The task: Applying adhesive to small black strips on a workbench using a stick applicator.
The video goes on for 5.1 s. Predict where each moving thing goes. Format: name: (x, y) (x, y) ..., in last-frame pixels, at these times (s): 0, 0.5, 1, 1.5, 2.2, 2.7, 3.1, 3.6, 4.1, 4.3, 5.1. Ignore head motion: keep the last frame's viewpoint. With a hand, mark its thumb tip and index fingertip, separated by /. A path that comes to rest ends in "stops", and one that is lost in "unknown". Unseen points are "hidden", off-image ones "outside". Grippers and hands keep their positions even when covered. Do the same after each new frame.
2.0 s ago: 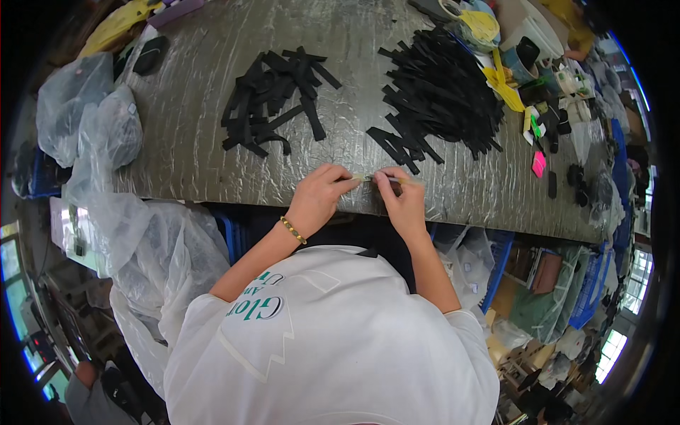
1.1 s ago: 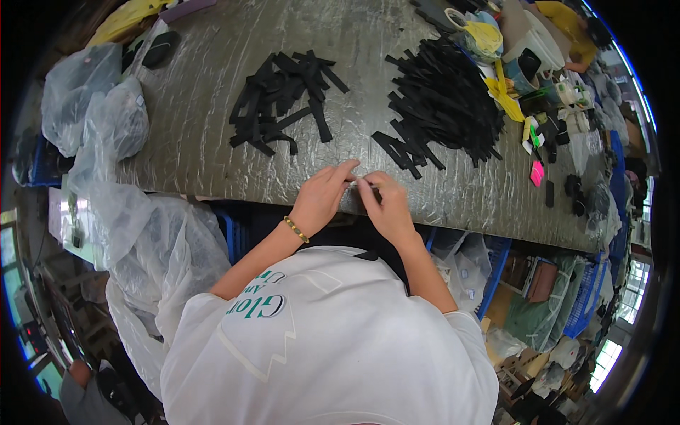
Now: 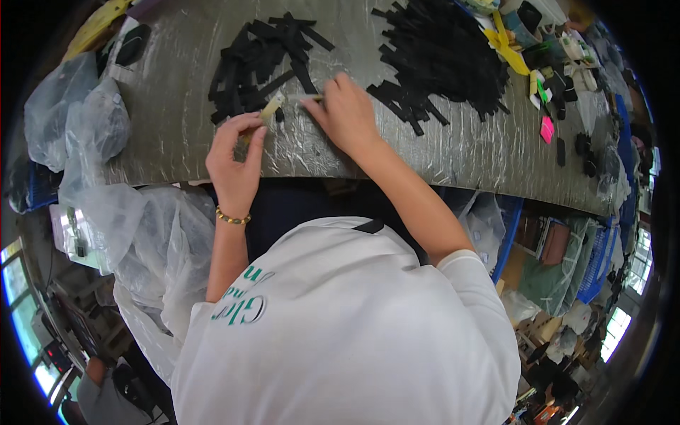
thin stick applicator: (310, 98) (338, 88) (414, 165) (402, 322) (493, 219) (299, 60) (204, 13) (387, 156) (380, 167) (381, 163) (400, 160)
flat pale yellow template: (271, 107) (246, 133) (340, 151) (338, 178) (314, 163) (316, 141) (330, 144) (346, 149) (356, 153) (359, 152) (365, 150)
black strip: (304, 79) (345, 105) (362, 158) (362, 158) (362, 158) (363, 156) (363, 155) (363, 153) (372, 151) (370, 153) (378, 146)
left hand: (260, 130)/(256, 121) (234, 155)/(233, 144) (322, 163)/(325, 155) (317, 189)/(322, 180) (299, 176)/(304, 167) (302, 152)/(305, 143) (307, 143)/(311, 133) (325, 159)/(328, 151) (335, 166)/(347, 155) (336, 167)/(355, 153) (341, 168)/(360, 154)
right hand: (311, 103)/(327, 96) (350, 104)/(357, 89) (400, 170)/(408, 155) (400, 330)/(388, 310) (476, 219)/(473, 210) (315, 83)/(315, 77) (220, 30)/(224, 33) (375, 163)/(380, 153) (371, 162)/(378, 157) (371, 158)/(377, 154) (416, 134)/(393, 145)

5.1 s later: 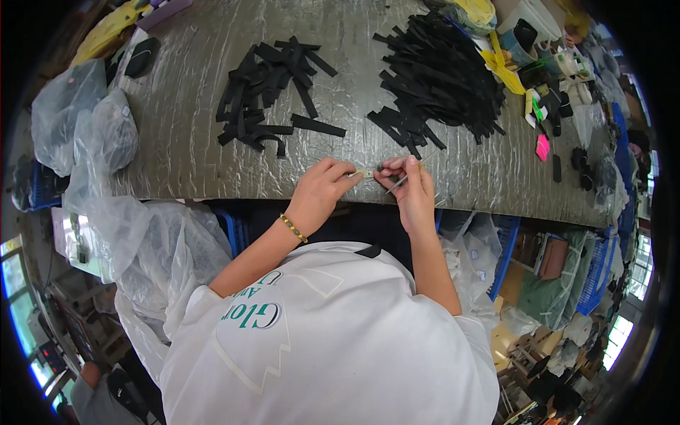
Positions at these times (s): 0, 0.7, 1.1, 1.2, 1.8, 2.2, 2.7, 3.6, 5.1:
thin stick applicator: (398, 183) (402, 176) (402, 176) (401, 178) (359, 175) (371, 174) (370, 178) (364, 156) (386, 178)
flat pale yellow template: (364, 173) (363, 173) (363, 173) (365, 174) (353, 169) (358, 166) (339, 159) (307, 145) (364, 168)
black strip: (377, 170) hidden hidden hidden hidden (352, 173) (342, 174) hidden hidden
black strip: (319, 126) (319, 126) (319, 126) (319, 126) (319, 126) (319, 126) (319, 126) (332, 155) (375, 170)
left hand: (342, 191)/(360, 177) (344, 190)/(361, 176) (344, 189)/(360, 176) (343, 188)/(360, 175) (345, 179)/(357, 151) (347, 170)/(351, 162) (325, 168)/(327, 157) (285, 157)/(286, 149) (343, 185)/(360, 173)
right hand: (413, 157)/(392, 169) (380, 174)/(379, 174) (381, 174)/(379, 175) (380, 176)/(379, 177) (366, 175)/(365, 171) (376, 175)/(373, 161) (365, 176)/(367, 167) (357, 162)/(361, 150) (378, 176)/(382, 174)

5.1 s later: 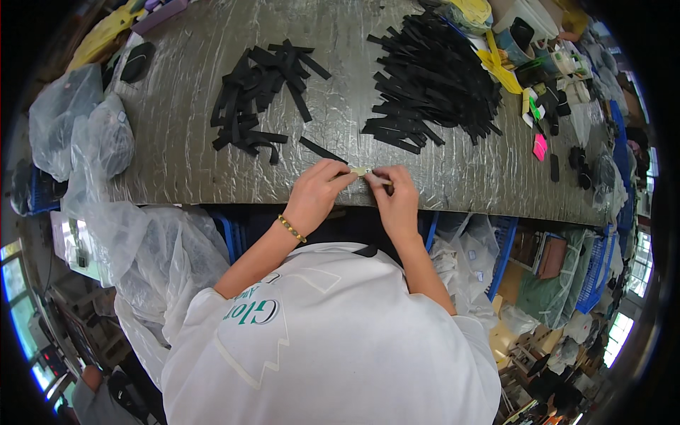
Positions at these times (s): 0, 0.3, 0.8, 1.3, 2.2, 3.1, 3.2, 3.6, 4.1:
thin stick applicator: (381, 181) (409, 171) (402, 173) (391, 176) (368, 177) (364, 172) (366, 172) (368, 176) (397, 165)
black strip: (370, 173) (375, 173) hidden hidden (350, 178) hidden hidden hidden hidden
black strip: (323, 151) (323, 151) (323, 151) (323, 151) (323, 151) (360, 165) stops
left hand: (338, 188)/(355, 175) (342, 189)/(359, 177) (344, 190)/(360, 177) (344, 180)/(361, 153) (335, 181)/(339, 169) (331, 181)/(340, 172) (331, 182)/(340, 172) (330, 183)/(346, 170) (332, 182)/(349, 170)
right hand: (373, 179)/(377, 176) (397, 165)/(387, 172) (380, 170)/(379, 172) (366, 175)/(366, 174) (369, 181)/(367, 164) (356, 181)/(355, 162) (359, 177)/(363, 162) (358, 177)/(365, 169) (375, 161)/(370, 167)

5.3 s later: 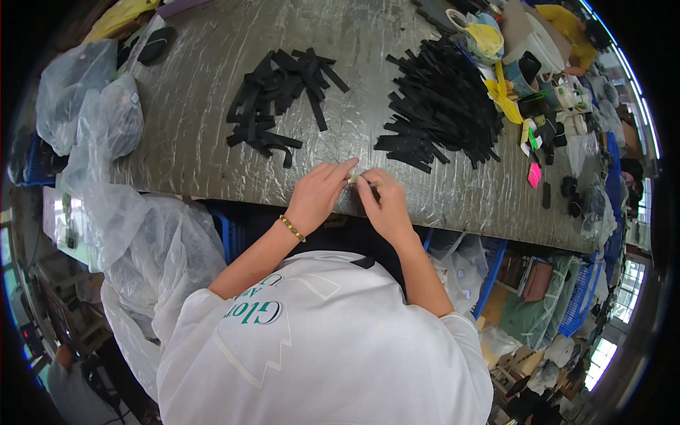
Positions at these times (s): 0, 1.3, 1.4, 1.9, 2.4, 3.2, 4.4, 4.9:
thin stick applicator: (370, 184) (354, 161) (366, 179) (368, 187) (374, 193) (394, 183) (362, 188) (365, 181)
flat pale yellow template: (351, 178) (298, 159) (321, 166) (355, 179) (358, 180) (359, 180) (350, 181) (356, 172)
black strip: (318, 114) (328, 161) (337, 178) (362, 182) (367, 183) hidden hidden (356, 181)
left hand: (344, 185)/(357, 160) (291, 170)/(290, 159) (307, 179)/(308, 168) (342, 187)/(347, 178) (341, 192)/(353, 183) (341, 193)/(357, 184) (341, 184)/(353, 169) (333, 183)/(338, 173)
right hand: (361, 182)/(361, 180) (353, 165)/(358, 156) (364, 180)/(367, 168) (365, 192)/(365, 176) (365, 191)/(373, 186) (375, 180)/(374, 182) (356, 185)/(357, 177) (368, 181)/(368, 167)

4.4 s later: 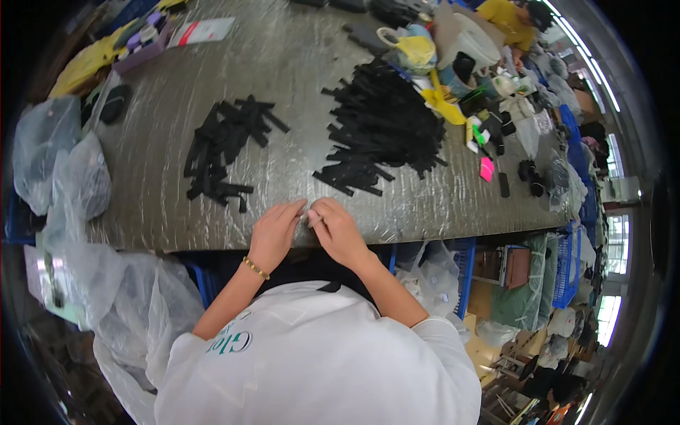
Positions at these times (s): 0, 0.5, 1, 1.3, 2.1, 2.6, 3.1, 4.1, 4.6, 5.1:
thin stick applicator: (316, 220) (317, 214) (314, 187) (267, 205) (333, 228) (350, 217) (352, 213) (331, 219) (320, 220) (335, 202)
flat pale yellow template: (304, 216) (307, 207) (204, 198) (229, 195) (315, 218) (318, 216) (316, 217) (310, 219) (307, 210) (289, 207)
black strip: (236, 188) (236, 188) (236, 188) (253, 185) (328, 216) (332, 215) hidden hidden (305, 220) (322, 185)
left hand: (296, 220)/(304, 204) (288, 220)/(291, 211) (204, 217)/(199, 212) (225, 215)/(219, 209) (299, 232)/(306, 224) (300, 232)/(314, 221) (301, 232)/(316, 223) (306, 224)/(312, 205) (292, 222)/(295, 212) (281, 217)/(277, 206)
right hand: (309, 218)/(309, 211) (320, 213)/(317, 200) (311, 195)/(311, 179) (279, 196)/(276, 187) (324, 225)/(333, 218) (341, 212)/(344, 210) (333, 212)/(333, 215) (321, 219)/(320, 216) (323, 217)/(318, 200) (334, 199)/(336, 183)

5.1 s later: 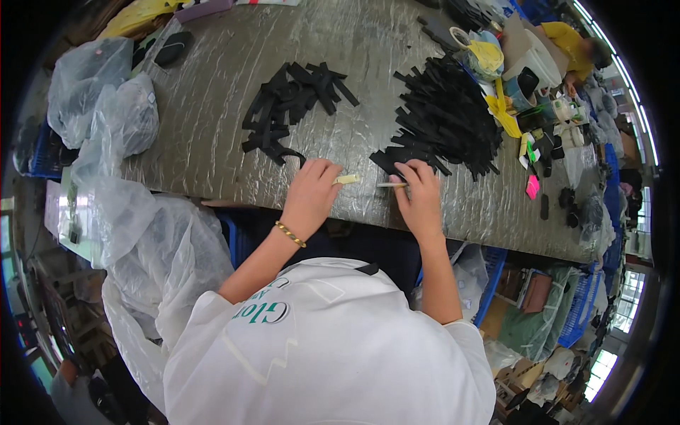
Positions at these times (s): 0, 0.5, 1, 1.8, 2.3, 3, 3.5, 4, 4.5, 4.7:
thin stick applicator: (392, 185) (309, 157) (365, 208) (366, 233) (369, 226) (383, 213) (417, 200) (404, 202) (404, 205) (399, 204)
flat pale yellow template: (346, 180) (336, 182) (324, 184) (361, 194) (363, 198) (369, 199) (371, 199) (370, 200) (374, 199) (367, 198)
curved black strip: (296, 154) (298, 162) (359, 190) (364, 202) (368, 204) (379, 201) (387, 199) hidden hidden hidden
left hand: (336, 187)/(335, 176) (281, 210)/(278, 206) (336, 179)/(334, 174) (345, 204)/(351, 196) (345, 207)/(352, 201) (352, 210)/(367, 201) (353, 212)/(369, 202) (355, 212)/(371, 203) (353, 211)/(372, 201) (350, 206)/(375, 184)
right hand: (392, 181)/(397, 166) (315, 168)/(320, 161) (376, 199)/(373, 187) (374, 219)/(372, 203) (373, 214)/(377, 203) (377, 209)/(382, 205) (410, 191)/(395, 196) (386, 198)/(386, 201) (388, 202)/(386, 204) (380, 201)/(378, 202)

